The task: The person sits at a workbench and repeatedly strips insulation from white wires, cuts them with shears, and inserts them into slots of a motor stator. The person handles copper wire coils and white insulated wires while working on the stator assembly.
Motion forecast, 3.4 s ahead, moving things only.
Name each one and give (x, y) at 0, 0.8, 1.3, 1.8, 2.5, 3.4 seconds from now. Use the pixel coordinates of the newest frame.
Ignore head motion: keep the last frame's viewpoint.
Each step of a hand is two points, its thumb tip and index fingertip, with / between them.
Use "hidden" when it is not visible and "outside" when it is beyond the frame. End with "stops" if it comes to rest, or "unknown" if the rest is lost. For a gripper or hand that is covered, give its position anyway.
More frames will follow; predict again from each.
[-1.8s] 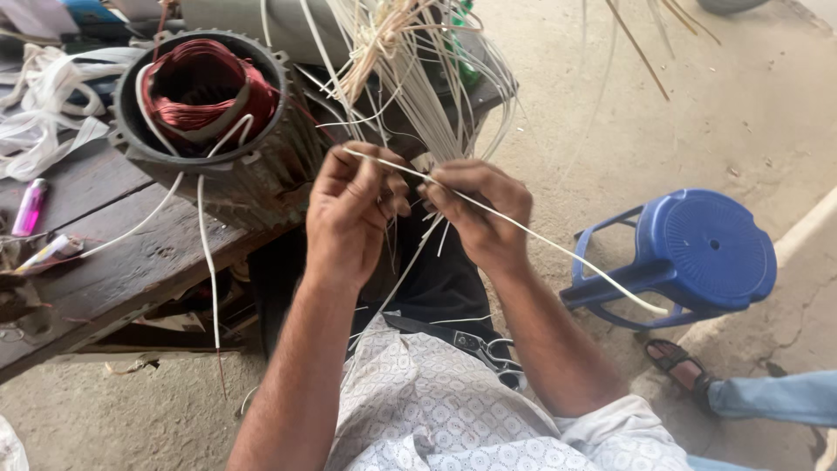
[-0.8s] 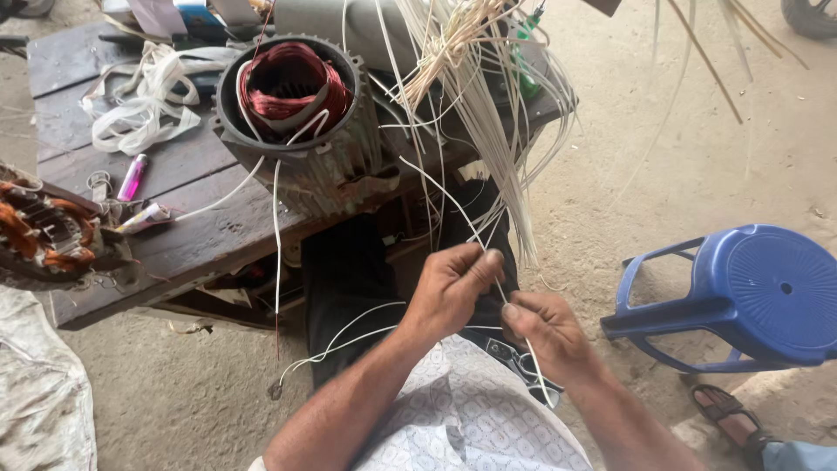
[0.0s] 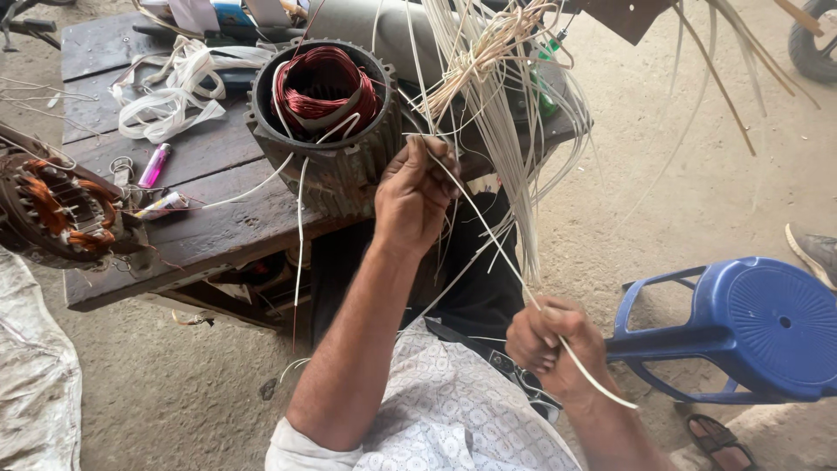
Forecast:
white insulating wire sleeve: (507, 259) (516, 270) (536, 255) (648, 149) (623, 157) (690, 120)
left hand: (412, 138)/(439, 150) (413, 146)/(436, 140) (430, 128)/(445, 147) (404, 80)/(414, 69) (398, 84)/(410, 85) (443, 102)/(439, 86)
right hand: (551, 311)/(555, 340) (560, 302)/(562, 340) (455, 175)/(460, 150) (479, 98)/(479, 87) (446, 99)/(448, 91) (524, 108)/(505, 107)

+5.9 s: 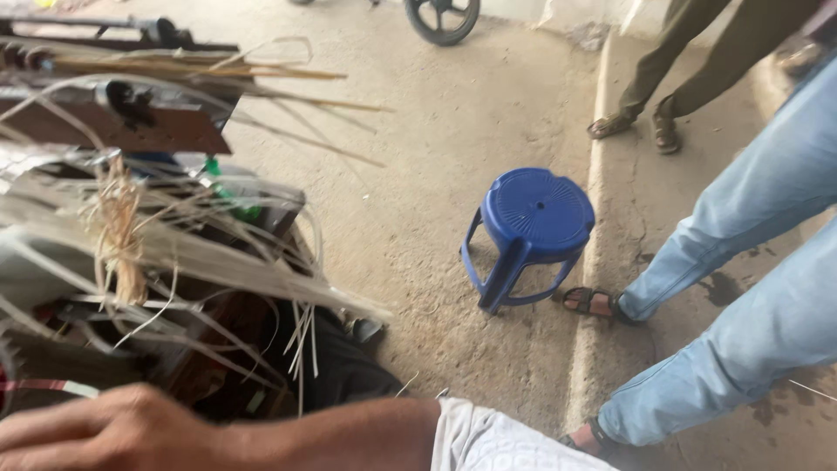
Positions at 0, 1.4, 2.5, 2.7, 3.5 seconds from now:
white insulating wire sleeve: (79, 389) (32, 467) outside outside outside
left hand: (45, 366)/(46, 356) outside outside outside outside
right hand: outside (67, 465)/(58, 444) outside/(44, 463) outside/(46, 466) (35, 470)/(18, 464)

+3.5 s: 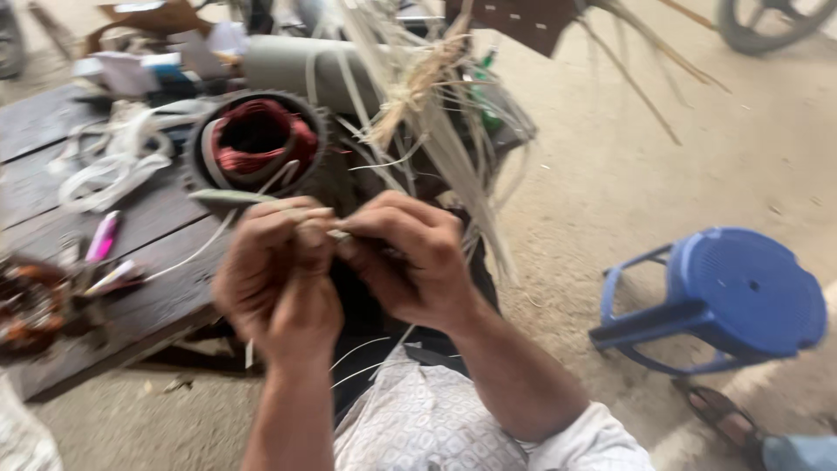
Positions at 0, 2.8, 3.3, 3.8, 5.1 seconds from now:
white insulating wire sleeve: (333, 234) hidden hidden (363, 192) (350, 254)

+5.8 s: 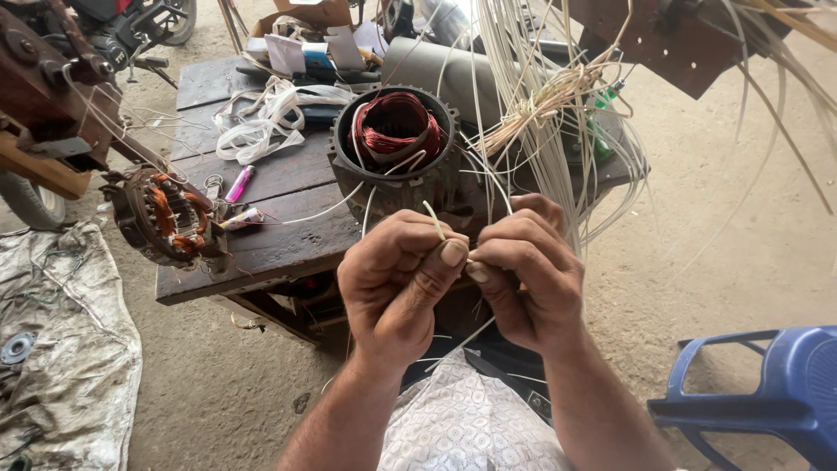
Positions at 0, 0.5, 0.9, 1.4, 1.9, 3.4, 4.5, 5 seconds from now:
white insulating wire sleeve: (502, 199) (478, 249) (479, 263) (528, 204) (540, 193) (548, 221) (503, 242) (504, 223)
left hand: (453, 251)/(451, 250) (451, 244)/(449, 236) (450, 253)/(451, 242) (471, 262)/(466, 255) (441, 269)/(440, 267) (465, 271)/(463, 275) (423, 251)/(422, 244) (444, 280)/(447, 266)
right hand: (469, 265)/(479, 258) (482, 271)/(492, 250) (485, 263)/(495, 259) (475, 266)/(486, 251) (499, 274)/(501, 263) (482, 279)/(496, 273) (506, 237)/(503, 226) (471, 277)/(482, 268)

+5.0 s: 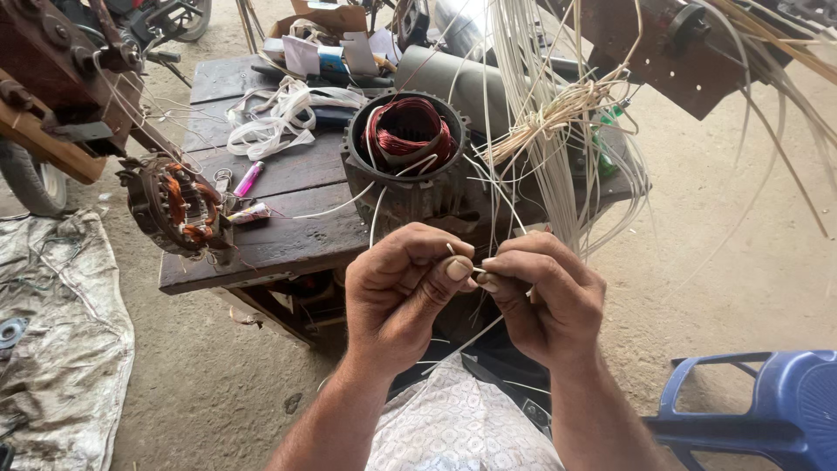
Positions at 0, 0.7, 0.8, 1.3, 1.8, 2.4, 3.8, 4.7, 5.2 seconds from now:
white insulating wire sleeve: (515, 220) (516, 223) (513, 229) (526, 233) (515, 204) (501, 169) (526, 169) (503, 171) (493, 191)
left hand: (455, 273)/(458, 259) (487, 292)/(483, 280) (517, 332)/(516, 318) (515, 362)/(533, 359) unknown
right hand: (479, 272)/(491, 263) (487, 301)/(502, 293) (512, 336)/(523, 319) (574, 325)/(574, 337) unknown

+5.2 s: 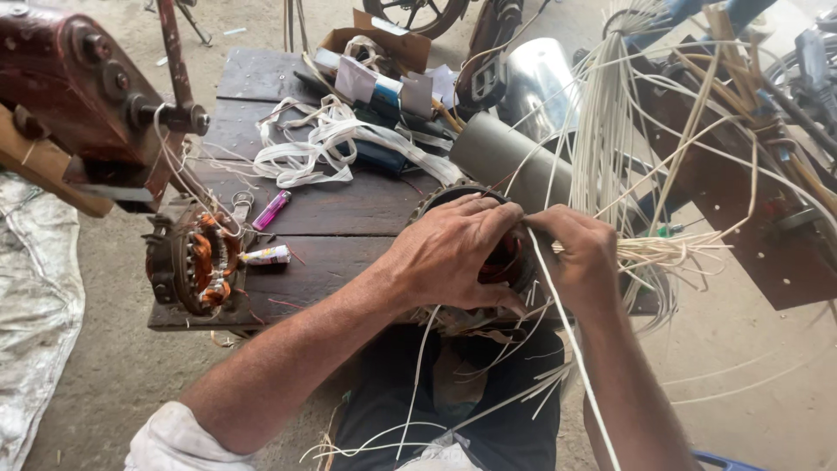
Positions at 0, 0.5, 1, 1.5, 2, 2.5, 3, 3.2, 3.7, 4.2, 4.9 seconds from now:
white insulating wire sleeve: (575, 347) (650, 337) (743, 390) (499, 283) (419, 288) (434, 319) (536, 338) (535, 336) (564, 331) (537, 323) (538, 300)
copper lead wire: hidden hidden outside (488, 407) (205, 292) (312, 345) (383, 375) (386, 361) (417, 343) (432, 375) (476, 335)
left hand: (521, 315)/(518, 211) (516, 322)/(536, 218) (537, 262)/(549, 247) (561, 242)/(557, 239) (467, 307)/(473, 295) (323, 349)/(316, 347) (381, 387)/(368, 383) (380, 374)/(368, 369) (328, 335)/(322, 342) (421, 407)/(421, 402) (401, 361)/(409, 361)
right hand: (521, 230)/(523, 221) (614, 312)/(632, 305) (770, 439)/(814, 427) outside (497, 273)/(492, 257) (458, 306)/(455, 299) (445, 376)/(450, 365) (457, 376)/(466, 370) (495, 373)/(503, 370) (495, 368)/(499, 362) (536, 343)/(547, 337)

